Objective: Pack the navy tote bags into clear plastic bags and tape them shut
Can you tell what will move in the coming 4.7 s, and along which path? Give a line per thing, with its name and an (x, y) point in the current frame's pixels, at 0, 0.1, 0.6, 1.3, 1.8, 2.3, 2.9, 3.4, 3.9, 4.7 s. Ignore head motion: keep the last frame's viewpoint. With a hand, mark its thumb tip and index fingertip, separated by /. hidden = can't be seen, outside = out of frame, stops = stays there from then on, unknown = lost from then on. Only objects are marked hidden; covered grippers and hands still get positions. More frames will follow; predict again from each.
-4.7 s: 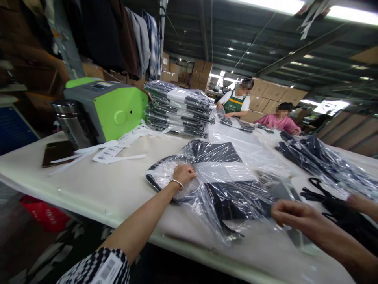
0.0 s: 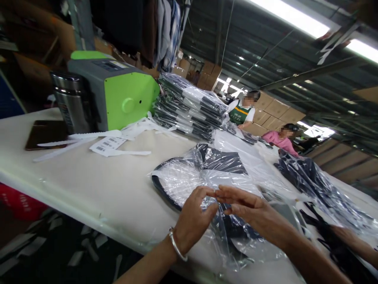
strip of clear tape: (215, 198) (212, 194) (216, 199) (207, 176) (206, 177) (206, 174) hidden hidden hidden hidden
left hand: (215, 205)/(218, 196) (214, 199)/(213, 191) (217, 199)/(212, 205) (203, 180)/(199, 184) (202, 181)/(198, 184) (202, 182)/(198, 185) (199, 182)/(193, 180) (209, 200)/(204, 184) (207, 201)/(202, 184) (158, 179)/(152, 165)
right hand: (232, 206)/(221, 188) (227, 209)/(218, 186) (225, 215)/(218, 190) (222, 186)/(210, 177) (222, 186)/(211, 178) (214, 171)/(219, 158) (204, 177)/(210, 163) (204, 176)/(210, 164) (200, 183)/(209, 163) (242, 247)/(241, 213)

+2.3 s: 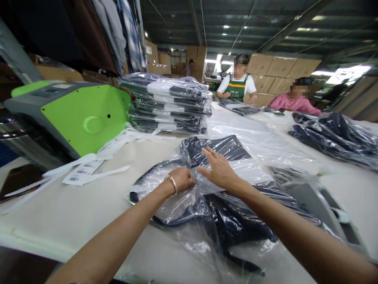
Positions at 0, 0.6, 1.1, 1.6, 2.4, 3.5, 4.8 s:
navy tote bag in clear plastic bag: (216, 193) (216, 193) (216, 193) (216, 193) (216, 193) (237, 182) (216, 191)
left hand: (192, 183)/(188, 188) (187, 185)/(182, 183) (200, 205)/(195, 185) (197, 206)/(192, 186) (132, 196)/(128, 181) (226, 203)/(239, 190) (224, 230)/(230, 202)
right hand: (201, 168)/(205, 151) (196, 176)/(201, 158) (195, 175)/(201, 159) (192, 184)/(200, 158) (247, 257)/(239, 213) (311, 235)/(318, 211) (307, 268)/(281, 239)

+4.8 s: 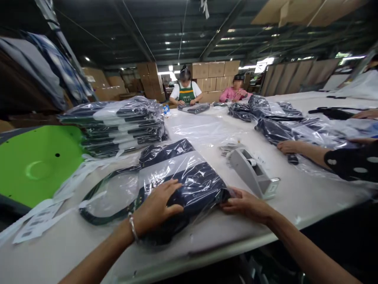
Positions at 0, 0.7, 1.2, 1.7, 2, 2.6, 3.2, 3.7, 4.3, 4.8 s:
navy tote bag in clear plastic bag: (172, 181) (168, 185) (167, 183) (168, 183) (164, 183) (166, 186) (162, 189) (162, 190) (160, 195) (157, 198)
left hand: (179, 205)/(181, 184) (200, 203)/(203, 185) (194, 205)/(197, 189) (201, 196)/(204, 190) (199, 195)/(203, 193) (201, 201)/(203, 202) (198, 227)/(208, 210) (163, 218)/(174, 204) (199, 216)/(197, 204) (201, 217)/(202, 206)
right hand: (229, 201)/(220, 193) (218, 196)/(218, 203) (211, 209)/(214, 215) (210, 197)/(212, 195) (212, 202)/(214, 198) (211, 211)/(207, 209) (204, 208)/(206, 212) (205, 207)/(205, 210) (212, 229)/(203, 212) (204, 207)/(209, 208)

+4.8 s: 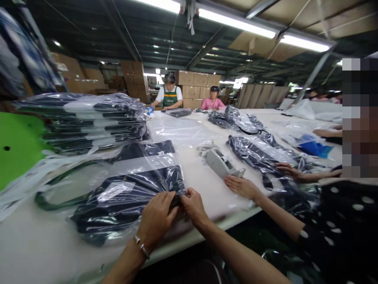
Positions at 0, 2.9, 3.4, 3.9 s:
white barcode label sheet: hidden outside (169, 149) (239, 166)
left hand: (176, 204)/(178, 194) outside (163, 153)/(168, 146) (222, 167)/(220, 160)

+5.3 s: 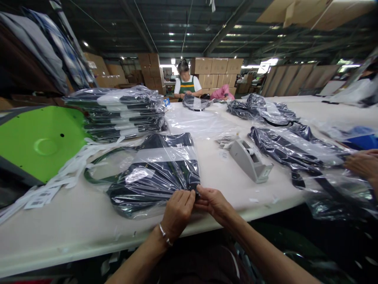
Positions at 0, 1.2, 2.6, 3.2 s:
right hand: (198, 188)/(195, 194) (194, 188)/(199, 188) (263, 155)/(263, 160) (253, 153)/(244, 149)

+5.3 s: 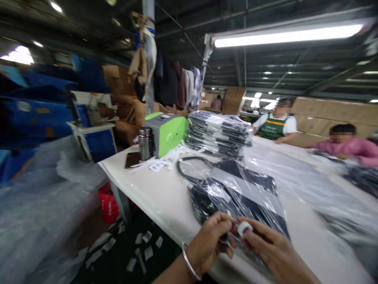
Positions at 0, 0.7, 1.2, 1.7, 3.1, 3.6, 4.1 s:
small tape roll with black spindle: (228, 225) (248, 239) (295, 264) outside hidden hidden outside
small white tape core: (244, 229) (286, 266) hidden hidden hidden hidden hidden
left hand: (237, 227)/(236, 229) (237, 212)/(252, 223) (296, 255)/(293, 248) outside/(304, 277) unknown
right hand: (246, 233)/(237, 225) (278, 246)/(269, 241) (293, 273)/(286, 252) outside unknown

